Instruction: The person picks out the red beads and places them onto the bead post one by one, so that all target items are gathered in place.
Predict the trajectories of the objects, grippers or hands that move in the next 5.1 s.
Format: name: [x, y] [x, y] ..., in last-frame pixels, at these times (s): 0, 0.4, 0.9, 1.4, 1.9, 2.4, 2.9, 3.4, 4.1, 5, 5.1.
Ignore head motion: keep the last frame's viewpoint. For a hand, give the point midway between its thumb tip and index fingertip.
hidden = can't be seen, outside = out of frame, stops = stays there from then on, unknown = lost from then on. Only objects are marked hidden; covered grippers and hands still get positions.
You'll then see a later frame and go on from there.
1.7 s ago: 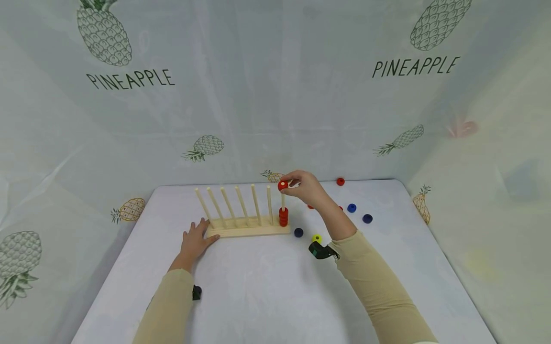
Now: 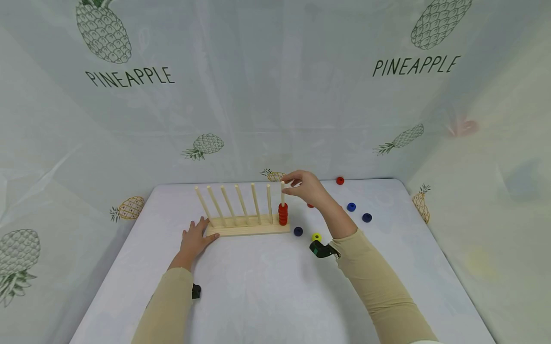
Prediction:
right hand: [283, 187] [286, 188] [293, 191] [299, 196] [305, 199] [311, 200] [313, 202] stops

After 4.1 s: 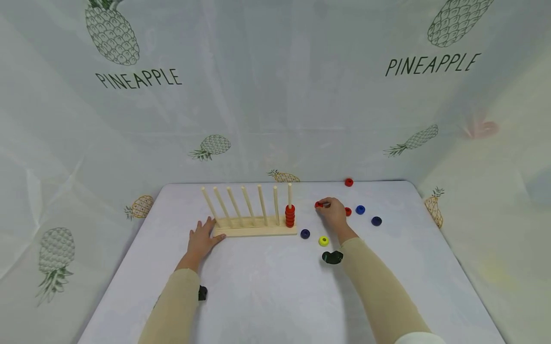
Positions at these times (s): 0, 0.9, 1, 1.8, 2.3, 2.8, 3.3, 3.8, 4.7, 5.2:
red bead: [319, 205] [319, 205] [319, 206] [319, 206] [317, 203] [313, 197] [310, 192] [307, 187] [296, 181] [292, 181]
right hand: [321, 208] [320, 208] [320, 208] [319, 208] [318, 204] [313, 199] [311, 192] [308, 186] [296, 181] [291, 182]

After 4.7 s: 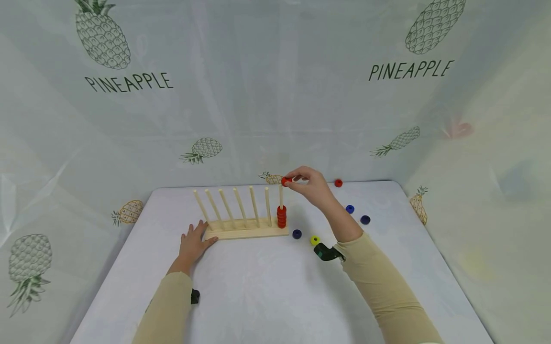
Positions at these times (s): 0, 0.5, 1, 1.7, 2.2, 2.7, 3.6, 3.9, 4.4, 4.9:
red bead: [286, 181] [282, 181] [281, 181] [280, 182] [281, 183] [281, 184] [280, 186] [281, 189] [281, 205] [281, 205]
right hand: [286, 182] [282, 182] [280, 182] [280, 184] [280, 185] [280, 186] [280, 187] [281, 188] [287, 189] [297, 194]

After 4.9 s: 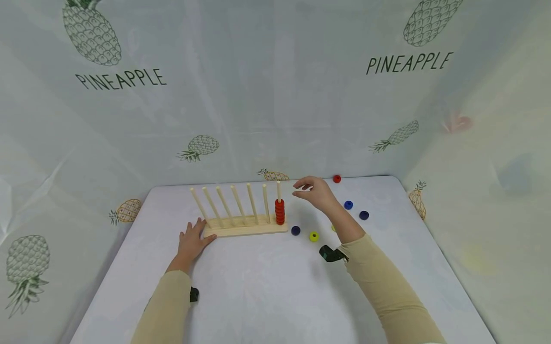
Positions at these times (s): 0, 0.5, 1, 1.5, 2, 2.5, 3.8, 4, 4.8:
right hand: [295, 191] [307, 196] [318, 201] [328, 203] [334, 205] [337, 207] [338, 211] stops

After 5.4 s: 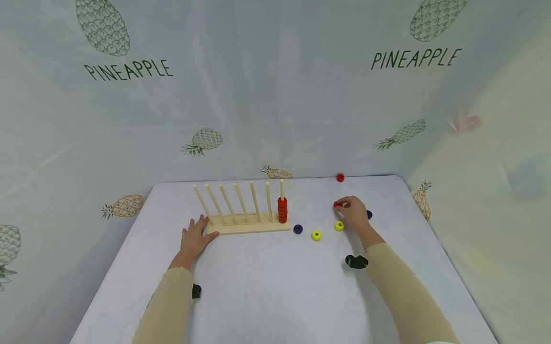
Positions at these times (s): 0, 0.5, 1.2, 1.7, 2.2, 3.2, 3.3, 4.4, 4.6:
red bead: [337, 204] [330, 203] [322, 199] [316, 194] [309, 189] [299, 181] [297, 181] [283, 176] [282, 175]
right hand: [340, 207] [332, 206] [323, 201] [317, 197] [310, 192] [299, 182] [298, 181] [281, 177] [281, 176]

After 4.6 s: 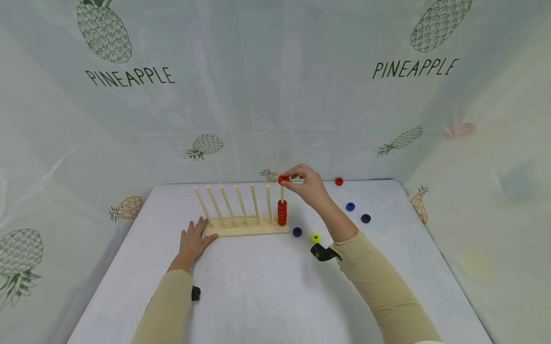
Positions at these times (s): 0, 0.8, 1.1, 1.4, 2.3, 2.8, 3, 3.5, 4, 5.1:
red bead: [283, 180] [283, 180] [283, 180] [283, 180] [282, 182] [282, 182] [282, 183] [282, 183] [282, 184] [282, 199]

